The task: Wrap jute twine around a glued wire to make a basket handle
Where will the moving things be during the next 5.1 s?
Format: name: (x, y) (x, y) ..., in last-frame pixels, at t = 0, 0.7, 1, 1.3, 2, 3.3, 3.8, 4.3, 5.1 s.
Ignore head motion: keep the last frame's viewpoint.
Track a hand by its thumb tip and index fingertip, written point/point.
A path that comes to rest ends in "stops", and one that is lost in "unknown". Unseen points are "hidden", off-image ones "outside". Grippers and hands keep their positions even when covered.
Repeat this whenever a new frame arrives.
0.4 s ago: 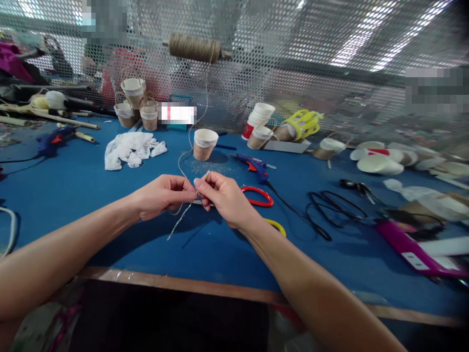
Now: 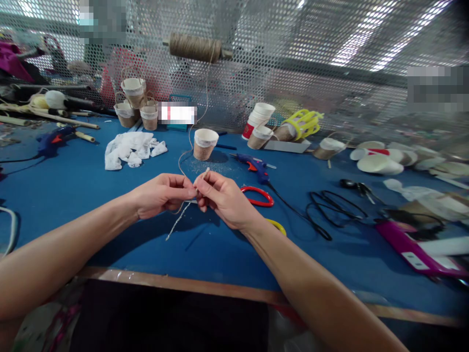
thin twisted wire partly wrapped in twine: (189, 202) (192, 203) (193, 202) (193, 204) (194, 207) (186, 192) stops
left hand: (199, 193)/(189, 196) (198, 193)/(190, 198) (200, 194)/(189, 199) (201, 195)/(193, 200) (202, 196)/(192, 200) (191, 179)/(185, 184) (193, 182)/(186, 187) stops
right hand: (195, 181)/(199, 188) (192, 181)/(201, 190) (193, 182)/(198, 189) (193, 183)/(199, 192) (197, 176)/(194, 190) (202, 179)/(206, 179) (202, 187)/(205, 183) stops

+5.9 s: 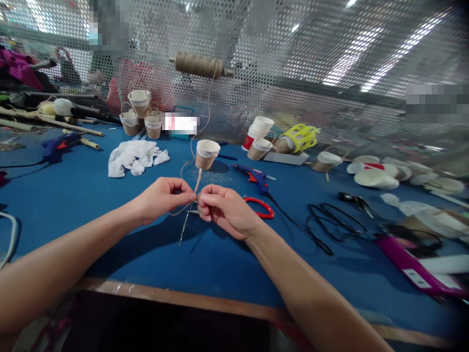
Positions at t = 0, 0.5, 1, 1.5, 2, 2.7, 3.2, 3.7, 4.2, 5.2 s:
thin twisted wire partly wrapped in twine: (191, 204) (191, 204) (195, 210) (195, 213) (195, 212) (195, 211) (196, 213) stops
left hand: (197, 196)/(191, 201) (196, 196)/(190, 200) (201, 202)/(191, 209) (199, 205)/(193, 212) (203, 203)/(191, 208) (199, 203)/(190, 208) (203, 204)/(191, 211) stops
right hand: (199, 197)/(205, 200) (209, 200)/(215, 197) (201, 194)/(194, 188) (199, 194)/(199, 201) (201, 193)/(200, 200) (197, 192)/(205, 202) stops

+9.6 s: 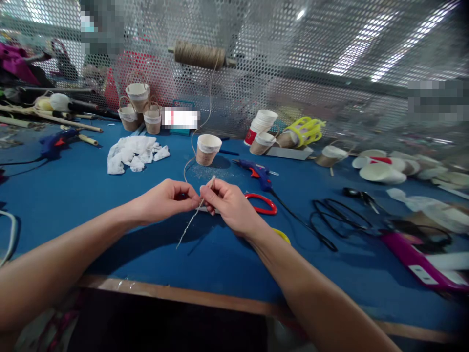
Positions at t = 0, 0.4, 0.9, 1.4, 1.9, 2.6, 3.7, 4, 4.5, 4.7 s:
left hand: (202, 203)/(197, 210) (201, 202)/(194, 210) (206, 203)/(197, 210) (203, 203)/(193, 210) (204, 204)/(195, 210) (204, 203)/(195, 210) (204, 203)/(194, 208) (200, 200)/(194, 207) (212, 200)/(198, 204) (207, 199)/(193, 201)

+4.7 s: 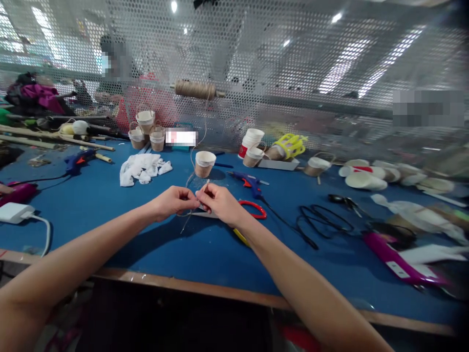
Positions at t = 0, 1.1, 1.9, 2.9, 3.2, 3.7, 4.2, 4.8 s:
thin twisted wire partly wrapped in twine: (194, 206) (194, 211) (195, 213) (196, 212) (195, 213) (195, 212) (196, 216) (196, 212)

